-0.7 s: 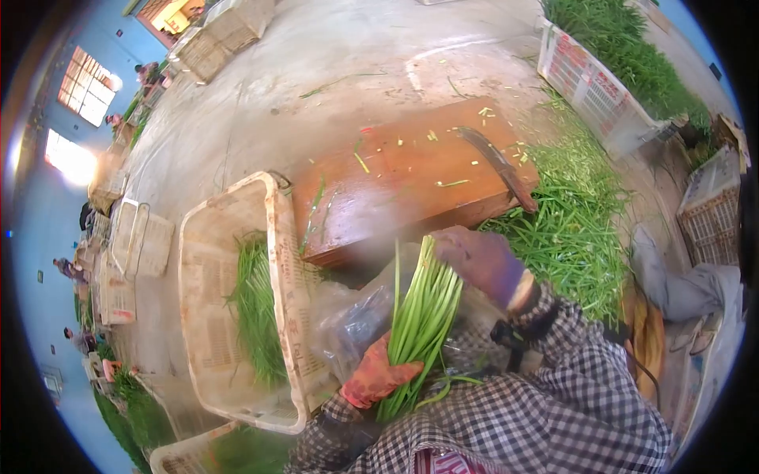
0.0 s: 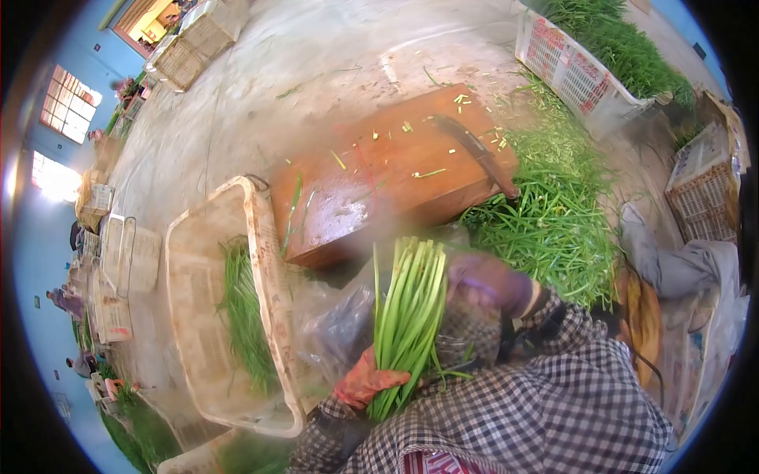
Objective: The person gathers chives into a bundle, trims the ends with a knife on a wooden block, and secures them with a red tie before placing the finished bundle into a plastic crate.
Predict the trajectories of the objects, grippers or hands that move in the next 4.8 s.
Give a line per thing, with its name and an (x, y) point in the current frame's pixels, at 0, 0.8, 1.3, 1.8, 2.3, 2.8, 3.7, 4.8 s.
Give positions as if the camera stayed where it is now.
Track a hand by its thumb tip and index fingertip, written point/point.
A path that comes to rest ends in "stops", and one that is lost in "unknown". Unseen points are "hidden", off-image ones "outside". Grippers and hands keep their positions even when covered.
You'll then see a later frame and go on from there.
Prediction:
bundle of green chives: (407, 325) (421, 325) (418, 323) (412, 322) (412, 326) (416, 324) (420, 324) (430, 325)
left hand: (410, 377)/(415, 337) (422, 374)/(420, 323) (395, 353)/(407, 330) (404, 366)/(410, 328) (400, 368)/(409, 332) (410, 368)/(416, 328) (410, 372)/(420, 331) (426, 372)/(424, 321)
right hand: (455, 283)/(446, 286) (440, 281)/(429, 235) (481, 201)/(478, 205) (462, 282)/(447, 240) (474, 246)/(448, 229) (476, 271)/(456, 244) (485, 255)/(481, 259) (464, 255)/(450, 201)

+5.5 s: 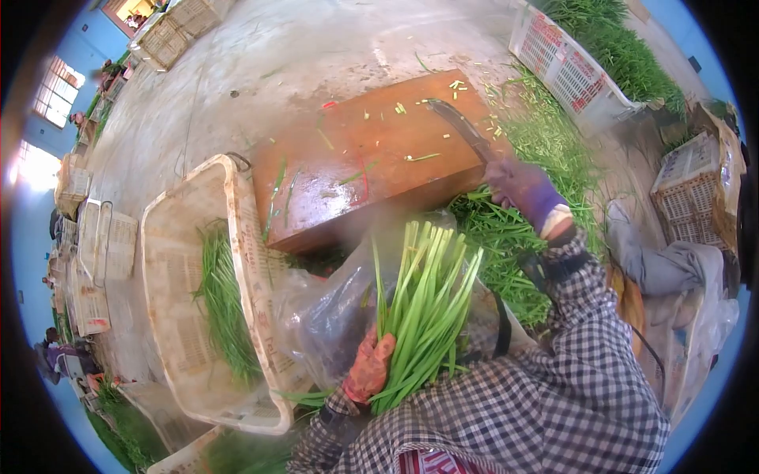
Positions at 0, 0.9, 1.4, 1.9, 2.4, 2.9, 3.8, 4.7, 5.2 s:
bundle of green chives: (421, 318) (426, 320) (413, 316) (418, 318) (419, 317) (421, 318) (405, 315) (402, 316) (399, 313)
left hand: (395, 338)/(398, 312) (389, 336)/(401, 313) (413, 358)/(404, 309) (410, 360)/(405, 315) (407, 371)/(408, 315) (421, 377)/(423, 325) (413, 368)/(408, 317) (407, 370)/(408, 323) (403, 371)/(406, 325)
right hand: (485, 178)/(486, 169) (437, 223)/(438, 207) (445, 278)/(446, 233) (471, 210)/(467, 194) (459, 289)/(433, 250) (493, 221)/(486, 222) (491, 227)/(482, 208) (540, 178)/(524, 167) (440, 298)/(434, 299)

